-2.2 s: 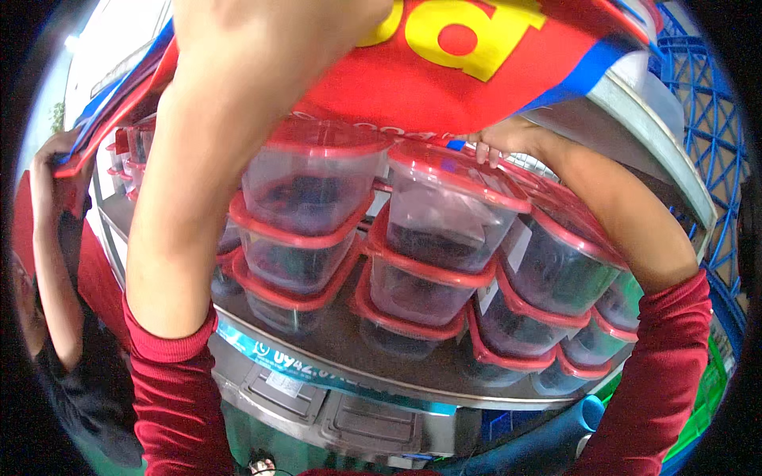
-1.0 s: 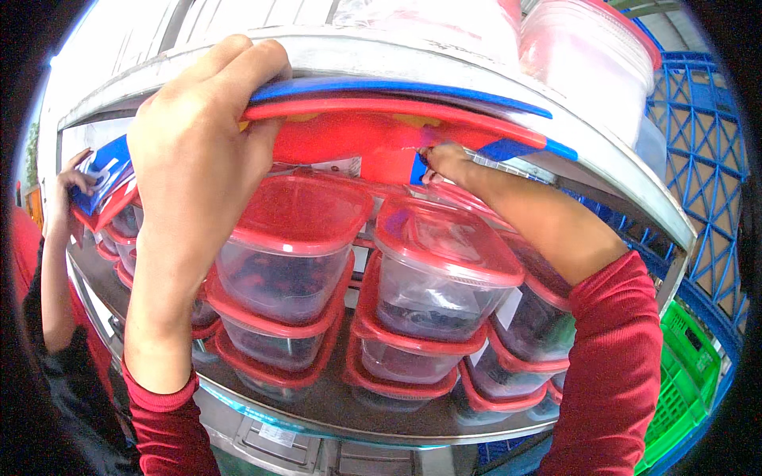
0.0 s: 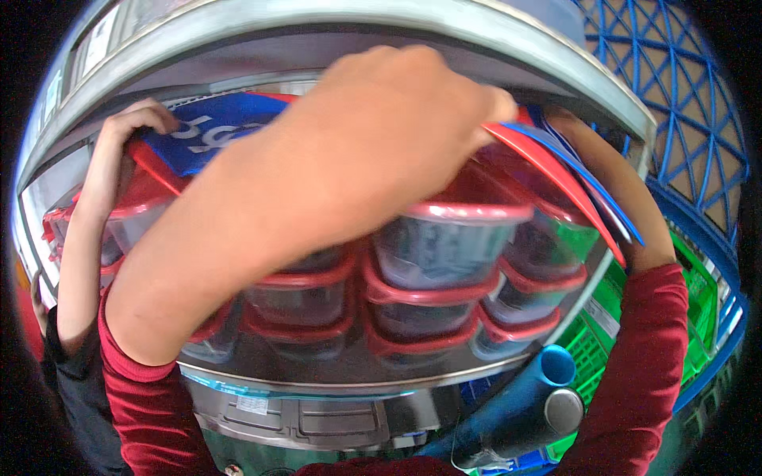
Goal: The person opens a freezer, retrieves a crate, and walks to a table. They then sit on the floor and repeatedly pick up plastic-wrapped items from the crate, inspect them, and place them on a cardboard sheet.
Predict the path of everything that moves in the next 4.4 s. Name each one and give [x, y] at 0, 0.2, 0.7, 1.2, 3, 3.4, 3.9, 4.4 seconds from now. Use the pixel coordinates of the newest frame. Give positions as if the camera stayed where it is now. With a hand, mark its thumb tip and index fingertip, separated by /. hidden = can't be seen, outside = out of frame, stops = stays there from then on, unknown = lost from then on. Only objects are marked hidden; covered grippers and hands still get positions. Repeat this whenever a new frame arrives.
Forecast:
folded red and blue banner with yellow letters: [280, 119] [474, 135] [419, 216] [258, 198] hidden hidden hidden hidden
left hand: [457, 132]/[481, 110] [480, 151]/[498, 131] [326, 255]/[352, 168] [115, 226]/[145, 155] outside outside outside outside
right hand: [517, 106]/[526, 100] [533, 125]/[539, 122] [603, 269]/[589, 192] [603, 208]/[579, 185] unknown

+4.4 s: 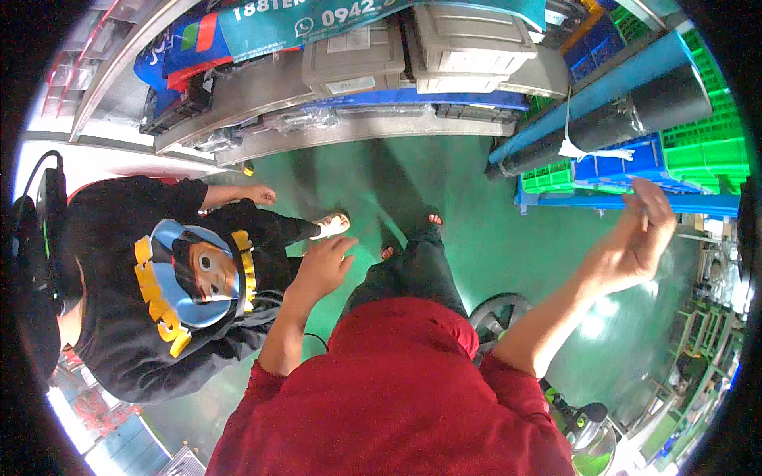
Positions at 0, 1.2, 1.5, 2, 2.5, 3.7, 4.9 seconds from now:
teal banner with phone number: [327, 14] [351, 0] outside outside outside outside outside
left hand: [352, 258]/[353, 241] [409, 213]/[409, 197] [421, 228]/[420, 212] [389, 267]/[387, 251] [370, 293]/[367, 277] [433, 200]/[435, 189] [450, 97]/[449, 96]
right hand: [638, 196]/[641, 184] outside outside outside outside outside [530, 5]/[520, 12]

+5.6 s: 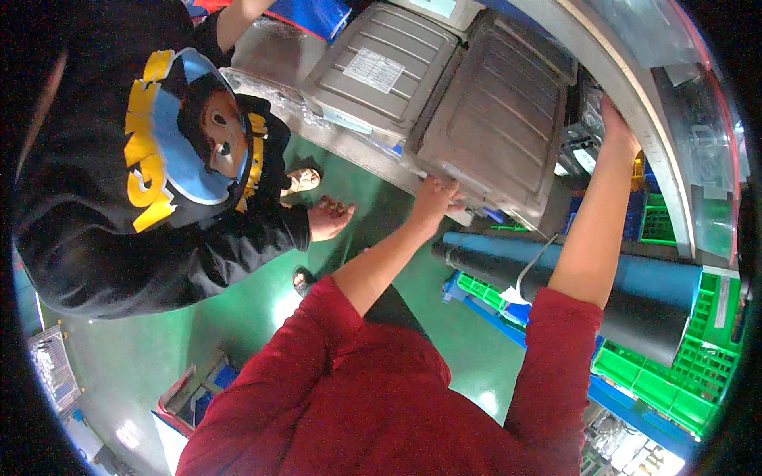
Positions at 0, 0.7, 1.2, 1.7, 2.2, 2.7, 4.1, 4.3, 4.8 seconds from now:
teal banner with phone number: [476, 34] outside [398, 4] [441, 23] stops
grey lidded storage bin: [498, 119] [487, 162] [485, 179] [492, 163] [508, 119] [496, 146] stops
blue FPT banner with red edge: [304, 14] [304, 14] [304, 14] [304, 14] [304, 14] [304, 14] [304, 14] outside outside
left hand: [461, 184]/[454, 180] [434, 249]/[434, 240] [427, 272]/[427, 252] [438, 248]/[437, 231] [466, 184]/[464, 181] [410, 220]/[409, 216] [161, 136]/[171, 134] [183, 42]/[210, 43] outside
right hand: [661, 102]/[646, 77] [653, 101]/[642, 77] [653, 104]/[642, 79] [658, 107]/[648, 83] [660, 111]/[651, 88] [582, 183]/[584, 194] [250, 11]/[256, 2] outside outside

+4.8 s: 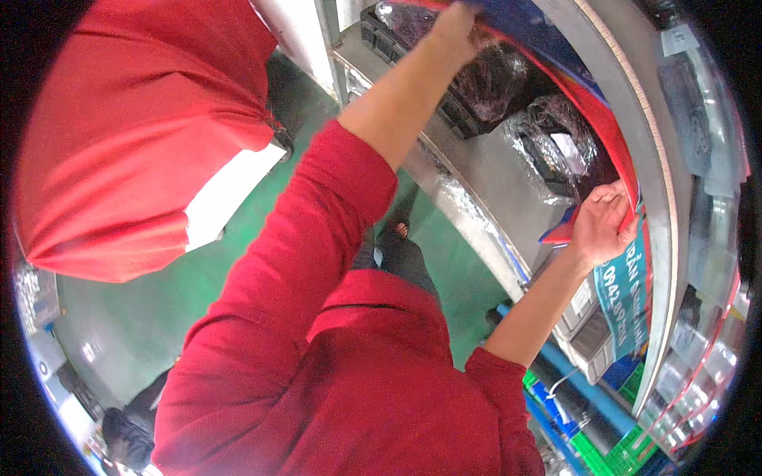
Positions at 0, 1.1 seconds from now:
blue FPT banner with red edge: [560, 59] [596, 109]
left hand: outside/[496, 3] outside
right hand: [642, 226]/[636, 198] [626, 214]/[620, 192]

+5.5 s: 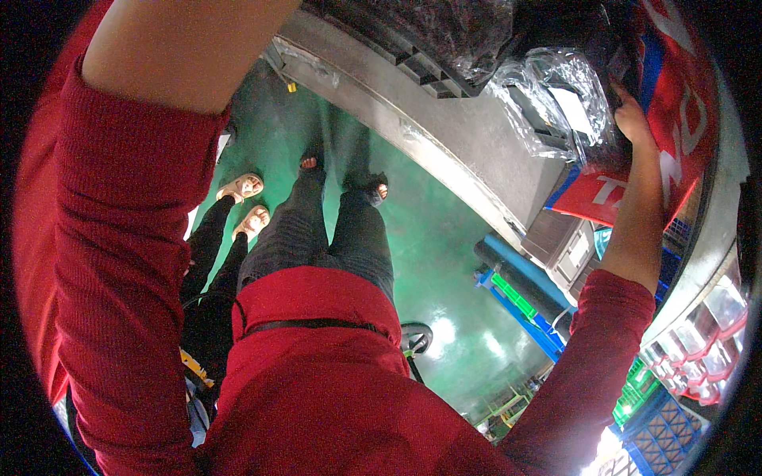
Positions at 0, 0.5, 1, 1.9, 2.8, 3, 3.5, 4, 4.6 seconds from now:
blue FPT banner with red edge: [667, 89] [635, 80] [554, 71] stops
red and blue banner with yellow KHAI lettering: hidden hidden hidden [457, 151] [457, 151] [457, 151] [457, 151] [423, 75] [425, 96]
right hand: [619, 106]/[610, 82] [582, 127]/[591, 90] [420, 251]/[420, 223] [449, 320]/[448, 314] [390, 325]/[388, 319] [403, 300]/[400, 294] [406, 120]/[400, 104] [429, 96]/[435, 75] [438, 116]/[426, 105]

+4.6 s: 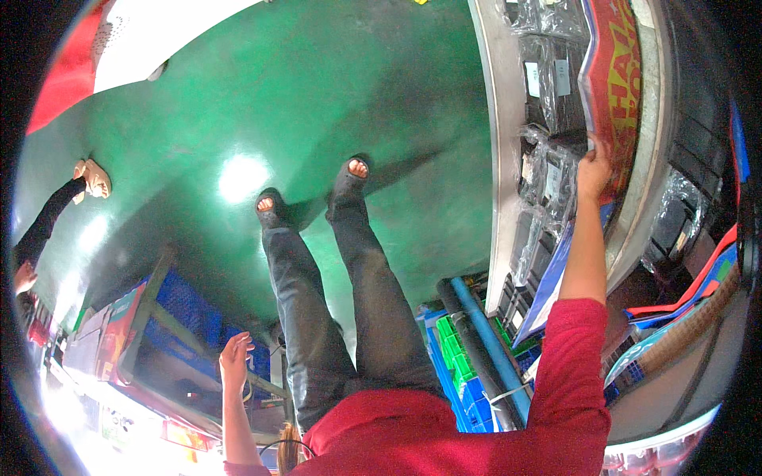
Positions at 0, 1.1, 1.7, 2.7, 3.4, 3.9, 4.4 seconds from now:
left hand: [243, 342]/[247, 335] [139, 384]/[138, 372] [60, 350]/[60, 340] unknown
right hand: [591, 153]/[591, 134] [242, 88]/[240, 75] [30, 229]/[32, 226] unknown

